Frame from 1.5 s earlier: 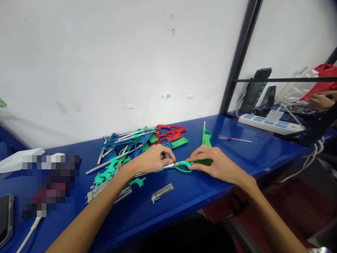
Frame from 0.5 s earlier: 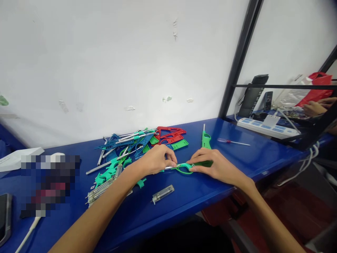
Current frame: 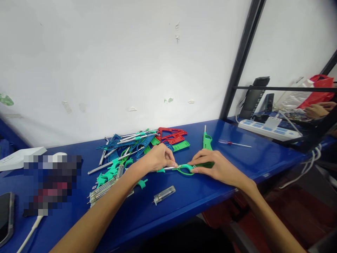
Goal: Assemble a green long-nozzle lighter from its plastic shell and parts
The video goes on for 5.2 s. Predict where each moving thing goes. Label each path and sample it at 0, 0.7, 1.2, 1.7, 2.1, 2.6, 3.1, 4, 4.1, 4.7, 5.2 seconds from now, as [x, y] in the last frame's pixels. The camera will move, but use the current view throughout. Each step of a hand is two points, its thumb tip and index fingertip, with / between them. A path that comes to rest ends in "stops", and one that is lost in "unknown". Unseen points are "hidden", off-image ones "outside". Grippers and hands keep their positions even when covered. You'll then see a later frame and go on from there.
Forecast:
metal nozzle tube with teal collar: [165, 169] [167, 167] [173, 164] [174, 165] [175, 164] [174, 163] [175, 163] stops
left hand: [180, 168]/[174, 167] [178, 163]/[175, 164] [170, 166]/[171, 167] [168, 165]/[169, 169] [169, 164]/[171, 168] [167, 162]/[170, 166] [167, 163]/[170, 166] [165, 159]/[171, 163] [166, 159]/[171, 163] stops

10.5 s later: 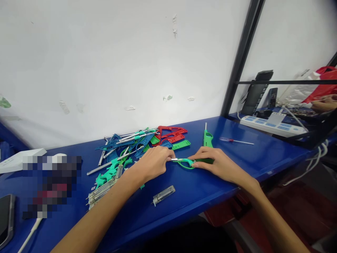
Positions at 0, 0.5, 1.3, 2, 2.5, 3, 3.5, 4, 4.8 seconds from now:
right hand: [192, 165]/[187, 159] [192, 165]/[187, 160] [193, 165]/[188, 160] [182, 161]/[178, 159] [183, 163]/[179, 164] stops

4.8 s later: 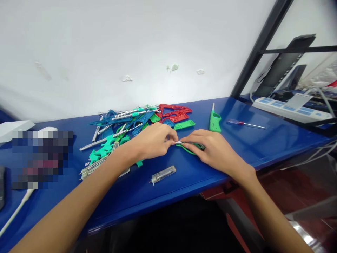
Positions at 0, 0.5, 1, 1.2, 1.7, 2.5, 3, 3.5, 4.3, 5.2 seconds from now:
green lighter shell half: [195, 148] [196, 148] [194, 149] [206, 149] [206, 146] [205, 146] [202, 148] stops
metal nozzle tube with teal collar: [177, 143] [179, 144] [180, 144] [180, 145] [177, 142] [179, 143] [162, 143] stops
left hand: [173, 142]/[177, 145] [175, 143]/[178, 146] [173, 143]/[176, 149] [172, 143]/[175, 149] [173, 141]/[174, 144] [177, 137]/[177, 141] [79, 134]/[80, 136] [120, 193]/[131, 175] [136, 159]/[142, 158] [138, 154]/[144, 153]
right hand: [185, 145]/[180, 143] [187, 143]/[181, 145] [187, 138]/[181, 141] [209, 127]/[203, 127] [212, 151]/[200, 142] [209, 150]/[201, 142] [215, 149]/[211, 142] [217, 144]/[213, 139] [226, 135]/[221, 142] [229, 136]/[222, 137]

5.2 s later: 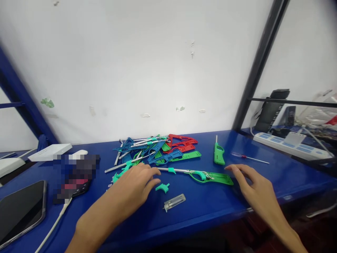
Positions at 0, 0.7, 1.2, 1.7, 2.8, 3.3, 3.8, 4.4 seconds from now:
clear lighter fuel tank: [175, 202] [175, 202] [179, 198] [179, 198] [186, 182] [184, 185] [184, 189] [186, 195]
left hand: [157, 178]/[160, 179] [117, 175]/[114, 187] [104, 182]/[106, 186] [102, 188]/[102, 191] [175, 171]/[166, 170] [178, 177]/[170, 177] [177, 181]/[170, 184] [177, 188]/[173, 193]
right hand: [233, 168]/[228, 169] [198, 192]/[196, 183] [174, 202]/[173, 198] [175, 199]/[172, 199] [186, 180]/[182, 187] [185, 183]/[181, 189] [184, 187]/[181, 192] [183, 190]/[177, 196]

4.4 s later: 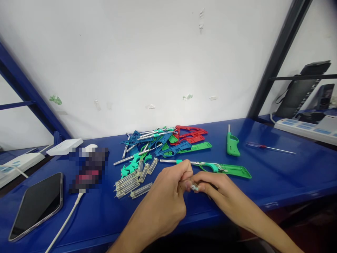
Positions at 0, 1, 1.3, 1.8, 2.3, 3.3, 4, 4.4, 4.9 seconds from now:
clear lighter fuel tank: [195, 188] [196, 179] [197, 176] [195, 179] [193, 178] [193, 179] [218, 160] [244, 155] [236, 163]
left hand: [186, 181]/[181, 187] [184, 169]/[187, 177] [187, 172]/[190, 171] [187, 175]/[187, 184] [185, 178]/[189, 174] [183, 178]/[189, 184] [183, 176]/[185, 179] [216, 155]/[217, 163] [220, 158]/[222, 160]
right hand: [192, 183]/[185, 189] [195, 176]/[193, 191] [197, 173]/[198, 194] [192, 179]/[189, 186] [192, 178]/[191, 188] [195, 176]/[197, 196] [223, 160]/[217, 176] [251, 146]/[254, 170] [240, 156]/[248, 177]

